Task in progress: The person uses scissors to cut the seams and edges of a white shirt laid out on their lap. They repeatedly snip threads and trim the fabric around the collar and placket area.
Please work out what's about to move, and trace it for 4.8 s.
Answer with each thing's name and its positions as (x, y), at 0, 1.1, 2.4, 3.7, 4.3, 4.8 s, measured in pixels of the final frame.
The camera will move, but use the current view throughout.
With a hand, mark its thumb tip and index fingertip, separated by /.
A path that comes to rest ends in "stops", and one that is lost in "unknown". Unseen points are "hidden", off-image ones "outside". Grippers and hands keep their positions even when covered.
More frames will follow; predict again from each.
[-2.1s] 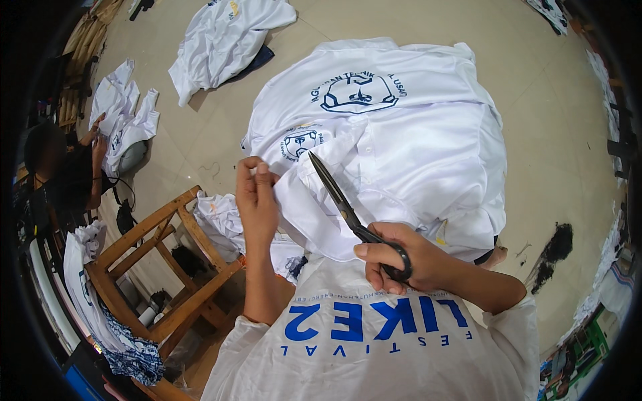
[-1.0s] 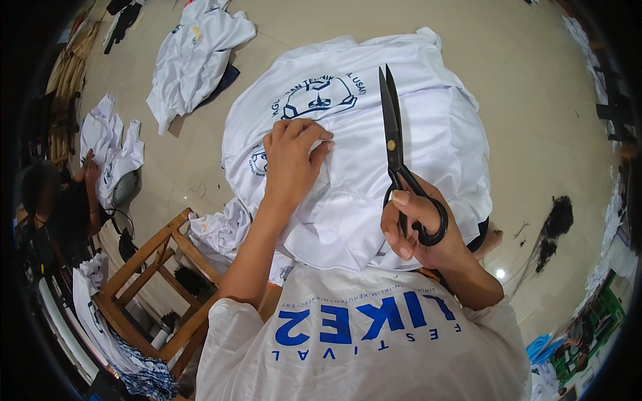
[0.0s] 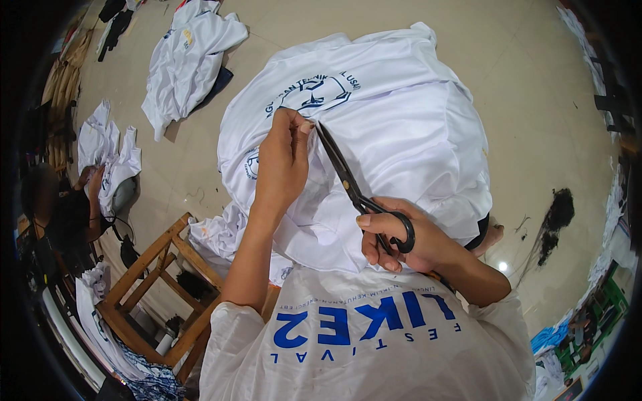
black tailor scissors: (350, 188) (352, 181) (397, 159) (363, 204) (394, 174) (387, 188)
left hand: (306, 125)/(302, 127) (307, 135)/(306, 133) (332, 147)/(328, 142) (316, 136)/(311, 142) (325, 181)/(322, 176) (325, 179)/(321, 178)
right hand: (362, 220)/(368, 228) (363, 207)/(366, 220) (407, 195)/(403, 205) (380, 237)/(386, 242) (410, 208)/(403, 222) (402, 223)/(397, 233)

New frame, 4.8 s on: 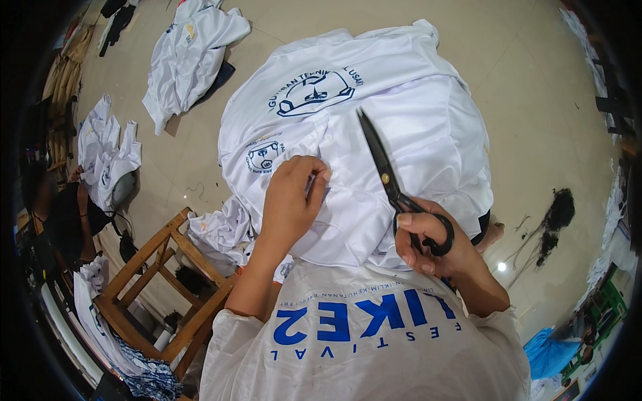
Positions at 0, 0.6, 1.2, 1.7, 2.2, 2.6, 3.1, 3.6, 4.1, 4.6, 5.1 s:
black tailor scissors: (388, 181) (376, 229) (374, 229) (402, 190) (401, 195) (403, 212) (406, 242) (407, 246) (404, 244) (401, 244) (391, 243)
left hand: (326, 173)/(321, 172) (317, 169)/(316, 171) (315, 168)/(317, 170) (188, 202)/(193, 203) (339, 186)/(338, 177) (336, 192)/(331, 189) (339, 187)/(333, 182) (339, 185)/(334, 183) (339, 189)/(333, 185) (324, 185)/(321, 185) (328, 188)/(324, 187)
right hand: (404, 216)/(398, 227) (400, 259)/(403, 263) (397, 259)/(399, 263) (421, 225)/(415, 237) (416, 233)/(402, 235) (421, 248)/(419, 252) (428, 272)/(429, 277) (430, 274)/(432, 282) (426, 273)/(426, 281) (426, 273)/(421, 281) (415, 274)/(412, 279)

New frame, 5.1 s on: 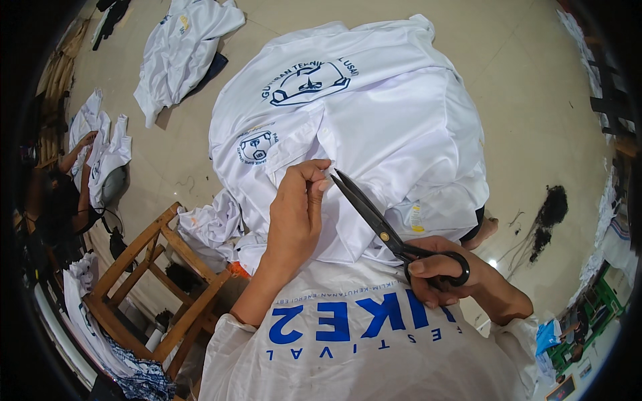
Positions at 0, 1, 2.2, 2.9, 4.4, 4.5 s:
black tailor scissors: (387, 236) (412, 215) (378, 144) (338, 145) (419, 209) (418, 208)
white polo shirt with blue logo: (351, 162) (346, 164) (346, 161) (359, 171) (370, 173) (370, 173)
left hand: (323, 178)/(318, 177) (210, 187)/(212, 188) (309, 170)/(310, 175) (346, 183)/(343, 184) (368, 142)/(362, 144) (369, 143)/(362, 145)
right hand: (413, 267)/(408, 273) (434, 250)/(426, 258) (357, 209)/(392, 191) (344, 193)/(377, 162) (425, 240)/(432, 246) (424, 235)/(431, 244)

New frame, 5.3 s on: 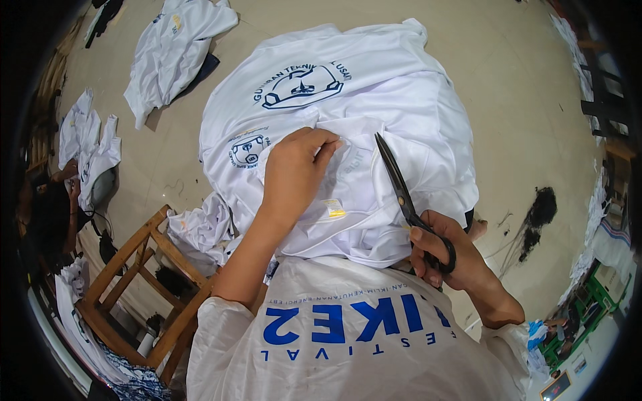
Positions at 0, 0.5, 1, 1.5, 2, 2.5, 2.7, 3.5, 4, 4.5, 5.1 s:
black tailor scissors: (406, 204) (407, 201) (403, 202) (373, 207) (383, 213) (396, 192) (394, 192) (369, 205) (363, 198) (379, 195) (378, 197)
white polo shirt with blue logo: (351, 175) (353, 176) (351, 177) (339, 179) (342, 177) (346, 176) (347, 173) (337, 176) (335, 177) (341, 174) (342, 174)
left hand: (336, 143)/(332, 142) (351, 140)/(340, 136) (323, 139)/(323, 146) (299, 166)/(301, 169) (299, 148)/(297, 149) (332, 161)/(318, 149) (336, 145)/(314, 136) (307, 155)/(303, 163) (309, 158)/(304, 164) (311, 161)/(299, 153) (316, 168)/(297, 149)
right hand: (412, 228)/(415, 241) (413, 228)/(417, 237) (410, 231)/(418, 238) (381, 238)/(388, 237) (393, 245)/(402, 247) (405, 226)/(410, 226) (404, 226)/(410, 227) (375, 233)/(389, 238) (366, 228)/(383, 229) (388, 235)/(403, 234) (384, 236)/(397, 232)

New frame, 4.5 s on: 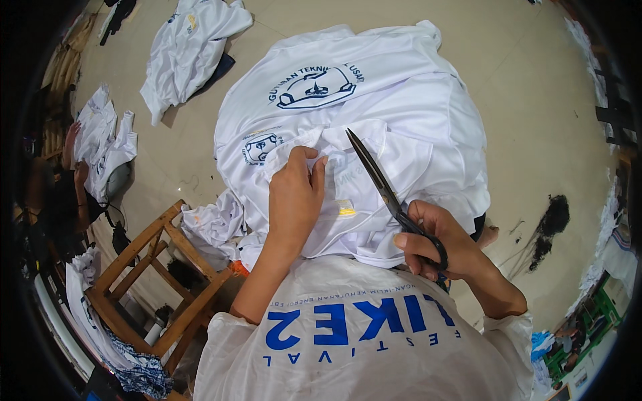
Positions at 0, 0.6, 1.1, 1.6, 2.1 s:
black tailor scissors: (389, 198) (388, 200) (388, 201) (375, 190) (365, 191)
left hand: (323, 162)/(312, 154) (329, 169)/(310, 150) (316, 135)/(311, 132) (311, 147)/(302, 148) (310, 150)/(300, 152)
right hand: (395, 238)/(411, 238) (392, 239)/(406, 236) (394, 241)/(408, 237) (380, 229)/(405, 224) (371, 225)/(393, 222)

